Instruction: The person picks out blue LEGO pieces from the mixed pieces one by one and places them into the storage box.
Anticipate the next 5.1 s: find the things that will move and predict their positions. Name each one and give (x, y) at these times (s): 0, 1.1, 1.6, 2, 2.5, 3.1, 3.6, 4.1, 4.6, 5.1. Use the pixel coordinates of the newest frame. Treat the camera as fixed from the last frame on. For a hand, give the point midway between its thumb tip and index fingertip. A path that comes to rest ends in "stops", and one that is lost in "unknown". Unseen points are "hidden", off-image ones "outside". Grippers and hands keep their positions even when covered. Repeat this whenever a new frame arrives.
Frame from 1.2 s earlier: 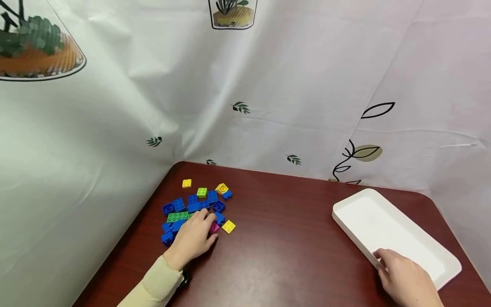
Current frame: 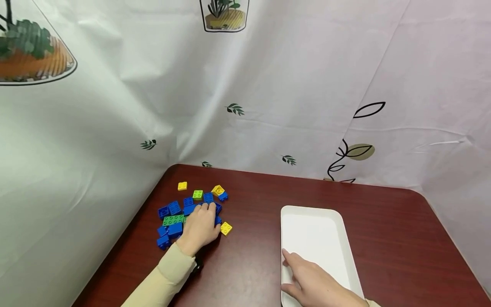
white rectangular tray: (319, 259) (315, 258) (306, 257) (301, 254) stops
tall blue two-stud brick: (218, 220) (218, 220) (224, 213) (249, 215) (281, 225) (291, 235) (287, 238) stops
left hand: (212, 218) (213, 218) (221, 214) (249, 215) (281, 226) (291, 236) (292, 230) (264, 204) (233, 195) (223, 197)
right hand: (279, 274) (349, 244) (335, 242) (328, 239) stops

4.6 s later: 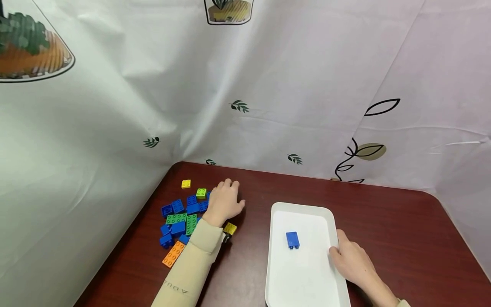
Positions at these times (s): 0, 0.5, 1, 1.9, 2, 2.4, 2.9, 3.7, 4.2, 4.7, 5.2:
small blue two-stud brick: hidden hidden hidden (238, 197) (241, 197) (257, 201) (273, 211) (285, 225) stops
left hand: (237, 195) (227, 196) (224, 196) (234, 197) (238, 199) (255, 203) (274, 212) (284, 226) (284, 221) (262, 204) (237, 197)

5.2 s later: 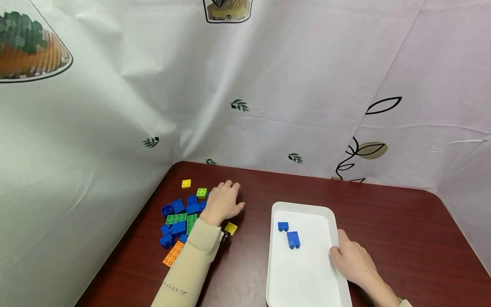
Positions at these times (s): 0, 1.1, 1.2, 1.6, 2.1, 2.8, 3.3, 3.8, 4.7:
dark blue square brick: hidden hidden hidden hidden (251, 207) (280, 230) (288, 247) (290, 259) (290, 259)
left hand: (238, 197) (218, 204) (218, 204) (226, 203) (248, 210) (281, 233) (288, 247) (295, 259) (270, 212)

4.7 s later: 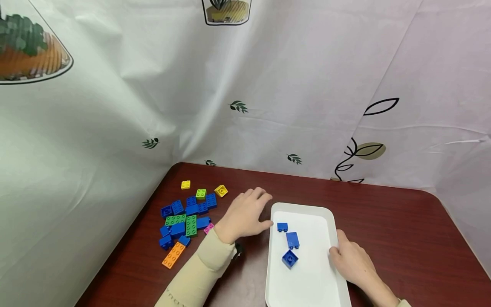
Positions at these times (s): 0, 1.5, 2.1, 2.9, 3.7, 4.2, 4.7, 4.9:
blue six-stud brick: (211, 200) (215, 199) (215, 199) (238, 200) (267, 216) (279, 232) (281, 239) (281, 242)
left hand: (269, 212) (212, 201) (211, 200) (238, 201) (269, 220) (281, 233) (282, 240) (286, 240)

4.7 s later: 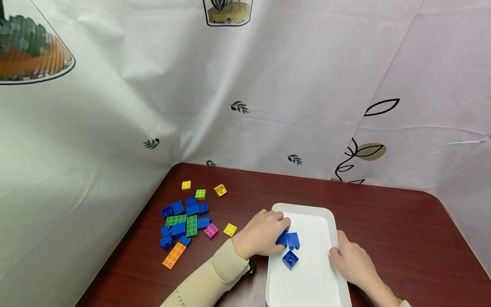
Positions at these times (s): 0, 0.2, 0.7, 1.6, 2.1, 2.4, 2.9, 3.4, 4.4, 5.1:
blue four-stud square brick: (203, 208) (203, 208) (203, 208) (203, 208) (205, 208) (206, 208) (207, 207) (208, 208) (250, 235) (276, 270)
left hand: (283, 240) (287, 241) (284, 235) (259, 223) (221, 209) (208, 208) (204, 211) (206, 212) (253, 238) (279, 279)

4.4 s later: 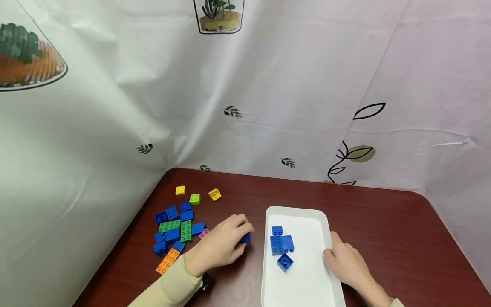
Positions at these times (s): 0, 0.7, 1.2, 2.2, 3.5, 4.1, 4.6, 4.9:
blue four-stud square brick: (245, 238) (271, 272) (277, 292) (276, 297) stops
pink square brick: (204, 234) (204, 234) (204, 234) (204, 234) hidden (201, 239) (195, 240) (194, 242)
left hand: (247, 241) (274, 281) (282, 303) (283, 298) (211, 228) (196, 233) (191, 234) (195, 231)

